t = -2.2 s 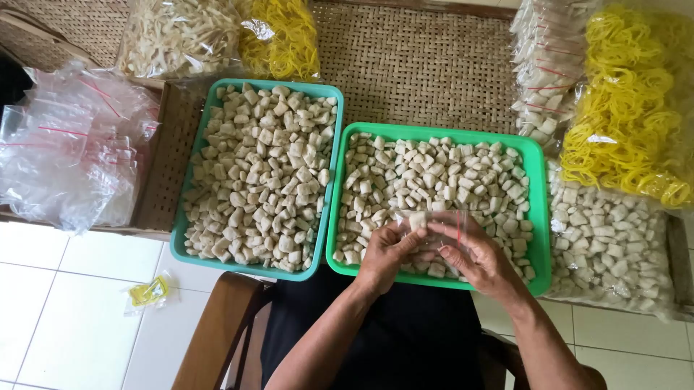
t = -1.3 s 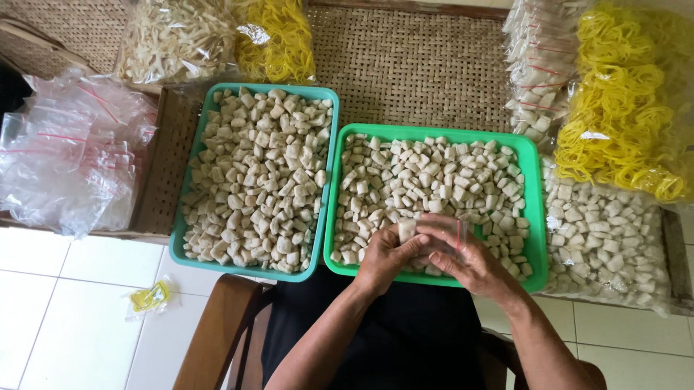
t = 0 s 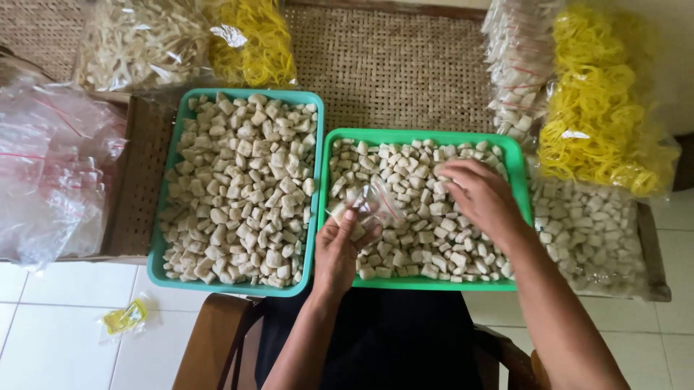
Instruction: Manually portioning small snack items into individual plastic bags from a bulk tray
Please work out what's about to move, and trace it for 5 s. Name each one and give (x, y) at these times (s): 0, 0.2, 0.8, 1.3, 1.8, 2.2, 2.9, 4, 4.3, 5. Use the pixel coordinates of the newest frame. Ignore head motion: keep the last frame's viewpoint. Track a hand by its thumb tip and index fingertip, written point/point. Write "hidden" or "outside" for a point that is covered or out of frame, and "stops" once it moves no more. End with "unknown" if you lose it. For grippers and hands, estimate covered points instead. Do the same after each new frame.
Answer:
small clear zip bag with red seal: (367, 209) (382, 210) (397, 218) (406, 224) (406, 224) (405, 234) (406, 233) (396, 223) (370, 213) (388, 219)
pale square snack piece: (339, 212) (354, 212) (370, 216) (377, 221) (378, 221) (382, 223) (387, 224) (367, 217) (341, 211) (357, 215)
pale square snack piece: hidden hidden (447, 207) (442, 219) (431, 226) (418, 235) (416, 235) (392, 235) (368, 225) (382, 232)
left hand: (351, 209)/(360, 198) (366, 208)/(378, 199) (382, 214)/(393, 212) (392, 221)/(402, 218) (392, 218)/(402, 217) (397, 218)/(406, 223) (406, 223)/(414, 225) (380, 218)/(391, 214) (352, 208)/(365, 199) (370, 214)/(382, 207)
right hand: (444, 186)/(437, 174) (423, 182)/(416, 166) (460, 212)/(448, 200) (450, 231)/(453, 209) (442, 233)/(435, 220) (434, 239)/(429, 228) (429, 242)/(426, 225) (454, 236)/(442, 212) (462, 230)/(452, 207) (431, 241)/(425, 229)

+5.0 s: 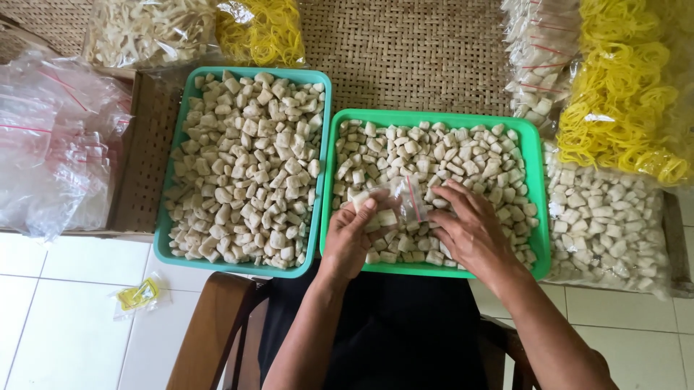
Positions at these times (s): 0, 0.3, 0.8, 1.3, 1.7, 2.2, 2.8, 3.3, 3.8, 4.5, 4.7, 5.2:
small clear zip bag with red seal: (393, 205) (405, 211) (412, 216) (410, 214) (413, 216) (417, 220) (415, 221) (418, 221) (417, 219) (412, 215) (412, 218) (419, 223)
pale square snack piece: (361, 199) (372, 204) (383, 207) (380, 208) (386, 211) (389, 214) (387, 212) (391, 211) (388, 211) (381, 208) (382, 208) (391, 212)
pale square snack piece: (386, 218) (396, 224) (406, 229) (405, 227) (411, 231) (412, 234) (410, 235) (413, 236) (412, 234) (407, 233) (407, 235) (414, 238)
pale square snack piece: hidden (453, 205) (442, 216) (424, 212) (412, 214) (409, 216) (405, 217) (408, 220) (406, 219) (400, 217) (401, 218) (409, 222)
pale square snack piece: hidden hidden hidden hidden hidden hidden (489, 176) (493, 187) (448, 207) (455, 202) (451, 205) (445, 209)
left hand: (374, 199)/(387, 192) (384, 205)/(397, 199) (398, 208)/(411, 202) (392, 208)/(405, 204) (400, 210)/(409, 209) (411, 216)/(416, 214) (407, 214)/(411, 213) (400, 213)/(416, 207) (399, 213)/(415, 206) (391, 212)/(404, 210) (393, 213)/(408, 210) (397, 218)/(410, 214)
right hand: (437, 230)/(431, 217) (460, 212)/(452, 196) (450, 220)/(446, 209) (451, 221)/(441, 215) (438, 234)/(426, 217) (425, 246)/(416, 220) (496, 187)/(487, 169) (494, 197)/(491, 184) (459, 216)/(459, 199) (464, 209)/(467, 194) (461, 211)/(464, 196) (453, 218)/(453, 188)

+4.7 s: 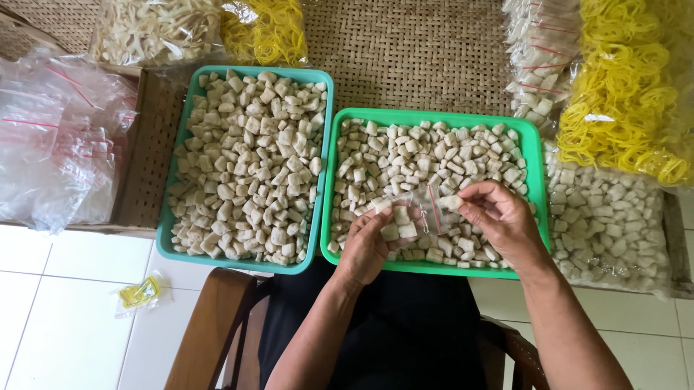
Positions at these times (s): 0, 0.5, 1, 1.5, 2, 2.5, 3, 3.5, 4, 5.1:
small clear zip bag with red seal: (411, 214) (418, 220) (426, 230) (433, 236) (430, 234) (429, 232) (415, 220) (388, 198) (396, 208) (408, 215)
pale square snack piece: (382, 205) (391, 209) (400, 216) (409, 219) (406, 219) (404, 218) (385, 206) (362, 198) (370, 205) (383, 213)
pale square snack piece: (407, 231) (414, 235) (420, 243) (427, 247) (426, 246) (424, 247) hidden hidden hidden hidden
pale square snack piece: (400, 214) (408, 219) (417, 226) hidden hidden hidden hidden hidden hidden hidden
pale square snack piece: (450, 202) (443, 205) (443, 217) (443, 220) (434, 217) (427, 216) (403, 202) (381, 189) (390, 196) (403, 202)
left hand: (392, 209)/(407, 207) (397, 215)/(409, 211) (410, 219)/(423, 218) (423, 218)/(431, 227) (420, 219)/(426, 229) (416, 219)/(422, 228) (393, 208)/(406, 210) (388, 213)/(384, 198) (400, 219)/(395, 202) (412, 229)/(406, 217)
right hand: (460, 207)/(463, 192) (451, 215)/(452, 185) (446, 225)/(439, 203) (446, 237)/(449, 215) (437, 228)/(442, 210) (435, 223)/(439, 210) (454, 226)/(448, 190) (485, 175)/(477, 166) (469, 171)/(468, 162) (443, 222)/(445, 211)

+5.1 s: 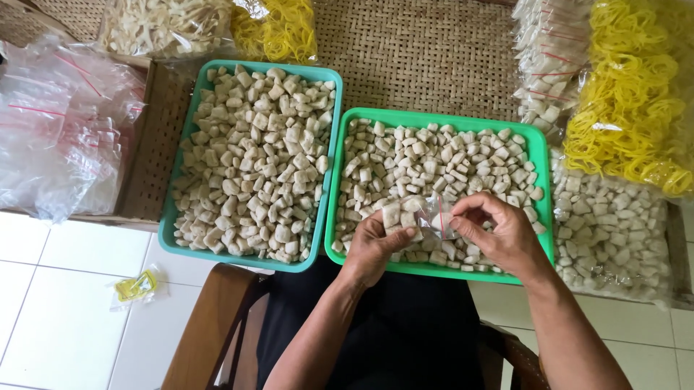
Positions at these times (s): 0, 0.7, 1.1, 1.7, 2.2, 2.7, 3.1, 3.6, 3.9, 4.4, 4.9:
small clear zip bag with red seal: (416, 217) (422, 220) (398, 201) (392, 199) (404, 209) (413, 219) (409, 216) (398, 205) (407, 209) (410, 216) (418, 220)
pale square snack piece: (391, 213) (397, 216) (373, 201) (368, 199) (379, 206) (388, 214) (385, 211) (374, 204) (383, 208) (385, 211) (390, 216)
pale square snack piece: (412, 204) (418, 206) (393, 188) (386, 187) (400, 196) (409, 206) (406, 203) (393, 193) (403, 198) (406, 204) (412, 208)
pale square snack piece: (441, 221) (434, 229) (414, 209) (408, 207) (418, 218) (425, 230) (423, 226) (412, 213) (421, 221) (423, 226) (426, 231)
pale square snack piece: hidden hidden hidden hidden hidden hidden hidden hidden hidden (463, 235) (460, 220)
left hand: (421, 231)/(414, 218) (428, 232)/(421, 217) (404, 213)/(398, 193) (400, 209)/(392, 197) (407, 222)/(403, 200) (413, 232)/(414, 207) (412, 230)/(409, 206) (400, 217)/(394, 194) (410, 225)/(406, 203) (412, 227)/(410, 206) (419, 233)/(415, 216)
right hand: (452, 225)/(453, 214) (460, 235)/(440, 226) (473, 229)/(459, 222) (440, 259)/(438, 252) (423, 257)/(423, 243) (460, 226)/(456, 209) (455, 230)/(453, 217) (439, 262)/(441, 252) (442, 253)/(439, 248) (470, 237)/(444, 212) (463, 231)/(445, 210)

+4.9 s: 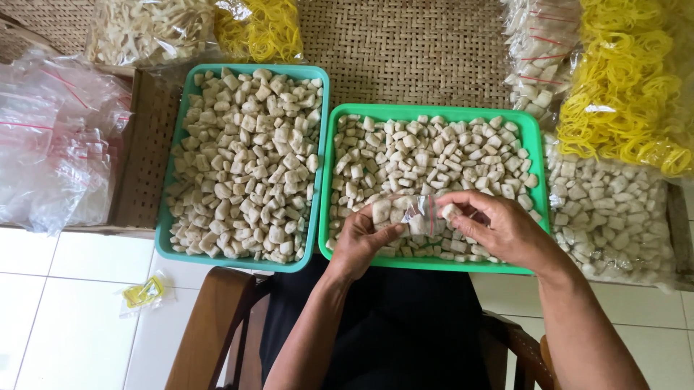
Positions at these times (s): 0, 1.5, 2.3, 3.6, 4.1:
small clear zip bag with red seal: (408, 214) (419, 221) (422, 227) (431, 218) (429, 239)
pale square snack piece: (381, 211) (393, 214) (396, 219) hidden hidden
pale square snack piece: (402, 203) (415, 206) (417, 213) hidden hidden
pale square snack piece: (418, 224) (429, 231) (432, 236) hidden hidden
pale square snack piece: (450, 212) (437, 214) (437, 220) hidden hidden
left hand: (410, 227)/(406, 210) (418, 235)/(416, 210) (415, 232)/(416, 219) (425, 229)/(416, 193) (434, 224)/(431, 216)
right hand: (453, 222)/(434, 202) (444, 221)/(441, 196) (444, 228)/(446, 218) (463, 222)/(466, 211) (437, 229)/(436, 215)

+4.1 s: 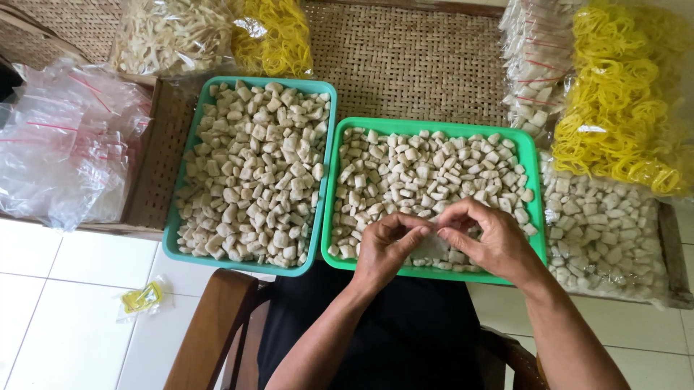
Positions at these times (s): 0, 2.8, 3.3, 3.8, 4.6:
small clear zip bag with red seal: (429, 244) outside outside outside outside
right hand: (437, 237)/(436, 223) outside outside (508, 142)/(491, 140) (541, 215)/(532, 209)

